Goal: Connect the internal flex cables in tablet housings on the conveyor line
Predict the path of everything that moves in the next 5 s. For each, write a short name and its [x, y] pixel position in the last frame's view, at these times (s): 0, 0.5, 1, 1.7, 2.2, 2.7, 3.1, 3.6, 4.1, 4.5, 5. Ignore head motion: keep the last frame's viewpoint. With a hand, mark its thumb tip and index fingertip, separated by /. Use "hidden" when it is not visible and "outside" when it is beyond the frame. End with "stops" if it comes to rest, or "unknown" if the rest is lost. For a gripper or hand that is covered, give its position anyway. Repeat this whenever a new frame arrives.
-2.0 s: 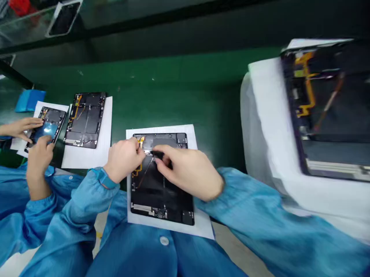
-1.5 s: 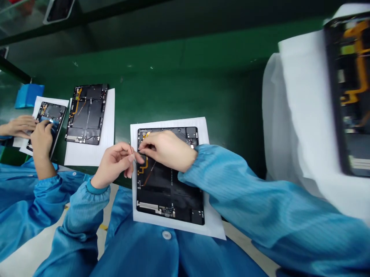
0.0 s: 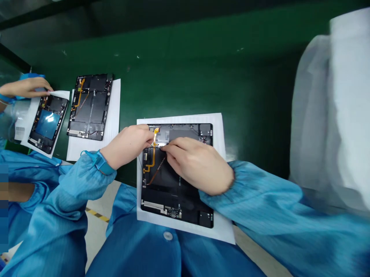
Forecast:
left hand: [149, 143]/[147, 147] [153, 143]/[153, 148] [159, 142]/[158, 148] [160, 143]/[158, 149] [143, 170]/[138, 177] [144, 174]/[140, 183] [146, 175]/[140, 182] [143, 175]/[140, 181] [143, 167]/[140, 171] [142, 160]/[140, 164] [142, 159]/[141, 162]
right hand: [168, 152]/[164, 153] [172, 152]/[169, 156] [174, 151]/[170, 153] [159, 162]/[152, 154] [155, 167]/[150, 172] [153, 169]/[149, 173] [150, 168]/[143, 171] [151, 156]/[145, 158] [152, 154]/[144, 155] [150, 147]/[146, 151] [150, 145]/[146, 148]

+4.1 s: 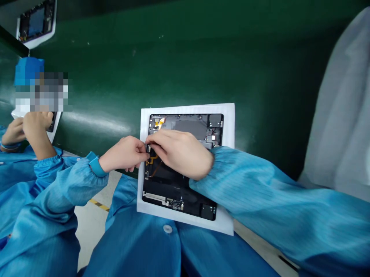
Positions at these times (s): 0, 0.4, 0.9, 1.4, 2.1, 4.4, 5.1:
black tablet housing on white foam sheet: [183, 165] [181, 166] [180, 165] [178, 164] [179, 165] [94, 103] [94, 103]
black tablet housing on white foam sheet: hidden hidden hidden hidden hidden outside [208, 168]
left hand: [144, 158]/[141, 162] [144, 151]/[141, 155] [144, 150]/[143, 153] [147, 142]/[143, 148] [149, 134]/[150, 137] [138, 142]/[135, 137] [153, 170]/[158, 166]
right hand: [154, 145]/[146, 146] [153, 138]/[148, 142] [153, 136]/[148, 139] [154, 134]/[148, 138] [169, 141]/[165, 142] outside/[224, 7] [177, 173]/[177, 169]

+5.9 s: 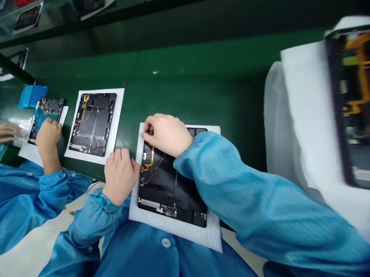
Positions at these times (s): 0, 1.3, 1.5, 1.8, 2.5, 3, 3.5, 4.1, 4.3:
left hand: [128, 161]/[129, 158] [143, 148]/[142, 150] [145, 145]/[145, 148] [154, 144]/[151, 148] [159, 145]/[158, 150] [158, 144]/[157, 150] [160, 144]/[156, 150] stops
right hand: [146, 132]/[147, 132] [160, 146]/[157, 149] [167, 153]/[165, 154] [171, 151]/[168, 156] [171, 151]/[170, 156] [172, 150]/[169, 154] [171, 150]/[172, 157] stops

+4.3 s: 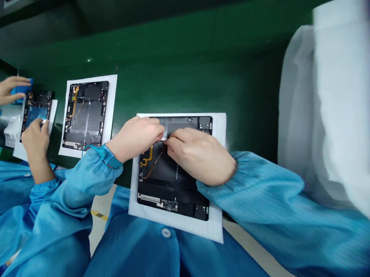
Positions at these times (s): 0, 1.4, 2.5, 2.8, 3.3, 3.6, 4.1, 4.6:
left hand: [160, 134]/[155, 140] [141, 167]/[137, 173] [138, 160]/[136, 164] [140, 160]/[135, 162] [141, 151]/[137, 156] [143, 146]/[137, 154] [142, 143]/[138, 150] [143, 142]/[138, 149]
right hand: [169, 142]/[170, 149] [150, 160]/[145, 166] [150, 149]/[145, 153] [149, 144]/[144, 147] [149, 139]/[146, 144] [150, 136]/[146, 139] stops

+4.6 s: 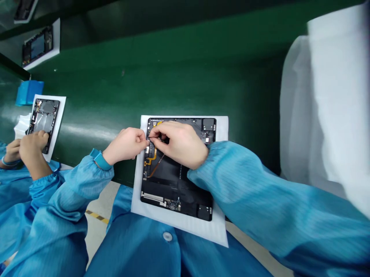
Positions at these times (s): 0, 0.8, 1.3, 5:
black tablet housing on white foam sheet: [179, 168] [178, 167] [178, 167] [96, 123]
left hand: [146, 142]/[142, 148] [149, 134]/[150, 140] [154, 134]/[154, 137] [122, 139]/[143, 143]
right hand: [153, 137]/[151, 140] [169, 140]/[167, 144] [169, 139]/[170, 146] [203, 119]/[199, 123]

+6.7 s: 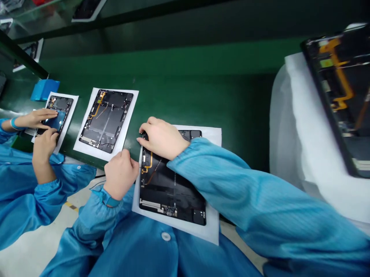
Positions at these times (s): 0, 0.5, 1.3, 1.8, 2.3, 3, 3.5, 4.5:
left hand: [129, 160]/[129, 160] [141, 154]/[141, 154] [142, 151]/[141, 151] [148, 146]/[146, 148] [155, 148]/[154, 151] [158, 145]/[156, 148] [147, 148]/[146, 150] [141, 174]/[138, 179]
right hand: [141, 138]/[141, 135] [153, 147]/[150, 148] [154, 146]/[149, 149] [166, 153]/[165, 156] [171, 153]/[169, 160] [173, 152]/[170, 158] [158, 158]/[157, 160] [148, 165]/[147, 169]

